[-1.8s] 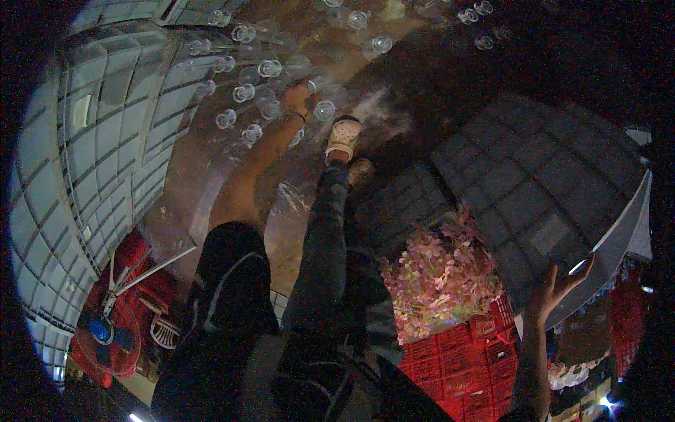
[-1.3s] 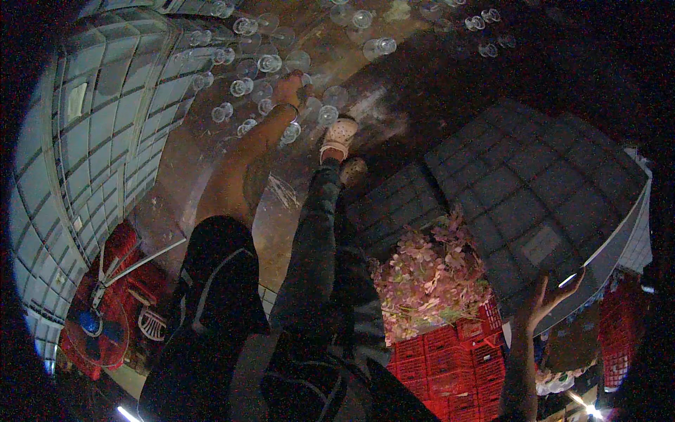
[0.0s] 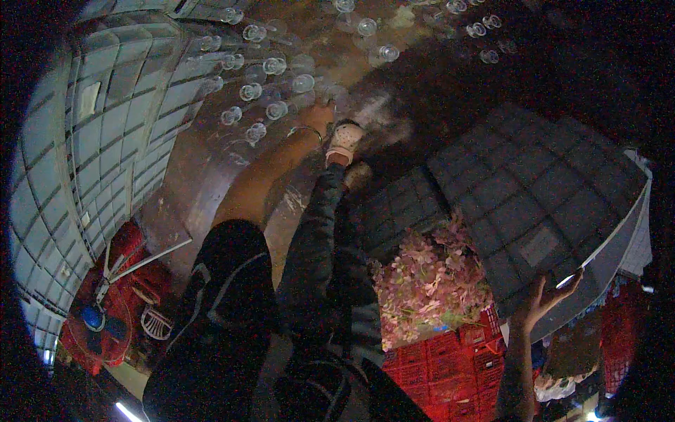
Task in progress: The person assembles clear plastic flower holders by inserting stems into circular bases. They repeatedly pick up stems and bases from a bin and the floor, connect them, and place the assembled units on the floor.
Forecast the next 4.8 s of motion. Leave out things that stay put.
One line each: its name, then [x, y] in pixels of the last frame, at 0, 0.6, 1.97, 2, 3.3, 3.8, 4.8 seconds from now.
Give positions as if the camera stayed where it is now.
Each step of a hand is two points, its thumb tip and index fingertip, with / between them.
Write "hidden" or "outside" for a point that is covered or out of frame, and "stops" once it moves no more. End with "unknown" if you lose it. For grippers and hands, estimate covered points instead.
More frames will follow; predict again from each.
clear plastic flower holder: [323, 114] [297, 134] hidden hidden hidden hidden hidden
left hand: [331, 110]/[321, 94] [285, 193]/[271, 175] [535, 269]/[540, 268] [534, 265]/[538, 263] [566, 253]/[565, 224] [572, 191]/[568, 176] [558, 236]/[555, 225]
right hand: [546, 271]/[582, 268] [544, 261]/[580, 263] [507, 304]/[510, 303] [507, 304]/[510, 303] stops

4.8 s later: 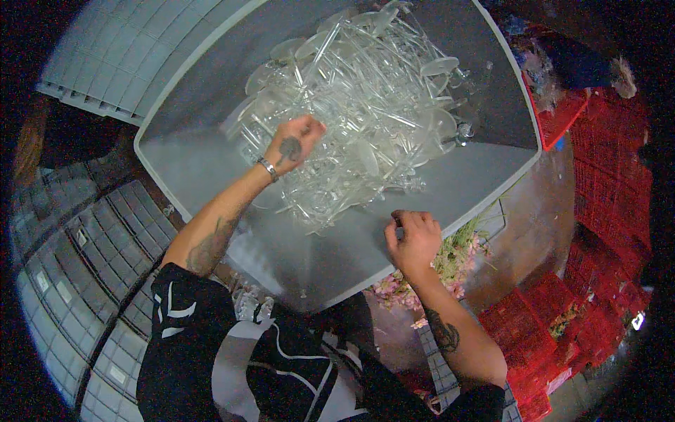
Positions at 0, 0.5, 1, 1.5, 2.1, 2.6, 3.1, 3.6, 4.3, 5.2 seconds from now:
clear plastic flower holder: hidden hidden hidden hidden [414, 68] [383, 46] [396, 159] [254, 308] [289, 413] [285, 411]
clear plastic flower holder: hidden [358, 185] [383, 123] [394, 58] [400, 56] [386, 52] [411, 107] [286, 257] [305, 338] [312, 322]
left hand: [319, 131]/[314, 129] [401, 157]/[393, 161] [417, 73]/[416, 79] [396, 48]/[390, 53] [387, 48]/[385, 55] [401, 66]/[401, 67] [391, 129]/[373, 121] [278, 266]/[286, 246] [320, 363]/[310, 352] [283, 386]/[280, 377]
right hand: [395, 222]/[397, 217] [388, 225]/[393, 218] [384, 225]/[390, 209] [381, 225]/[386, 217] [383, 227]/[387, 219] [385, 221]/[391, 212] [400, 203]/[405, 198] [428, 190]/[418, 176] [354, 355]/[350, 347] [317, 318]/[316, 307]

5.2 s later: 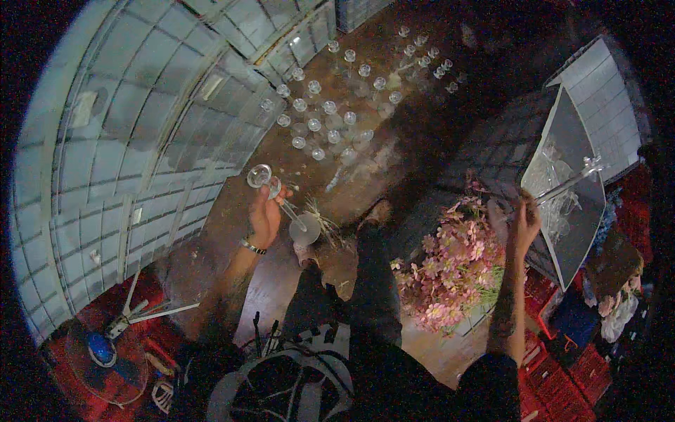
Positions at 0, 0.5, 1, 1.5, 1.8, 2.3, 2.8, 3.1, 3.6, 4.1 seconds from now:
clear plastic flower holder: [282, 203] [330, 179] [339, 174] [334, 176] [331, 177] [330, 174] [335, 169] [332, 176] stops
clear plastic flower holder: [548, 194] [548, 179] [567, 199] [555, 188] [560, 191] [561, 194] [554, 194] [557, 189] [522, 182] [519, 168]
left hand: [263, 188]/[274, 178] [331, 192]/[320, 181] [346, 195]/[337, 180] [341, 193]/[330, 181] [336, 193]/[324, 180] [338, 190]/[325, 180] [343, 184]/[330, 176] [342, 189]/[326, 183] [323, 219]/[317, 215] [481, 145]/[471, 138]
right hand: [518, 199]/[513, 195] [526, 186]/[529, 187] [548, 215]/[552, 214] [538, 196]/[541, 203] [541, 200]/[545, 203] [541, 206]/[548, 206] [536, 201]/[544, 203] [535, 201]/[541, 201] [503, 183]/[508, 187] [499, 195]/[505, 191]

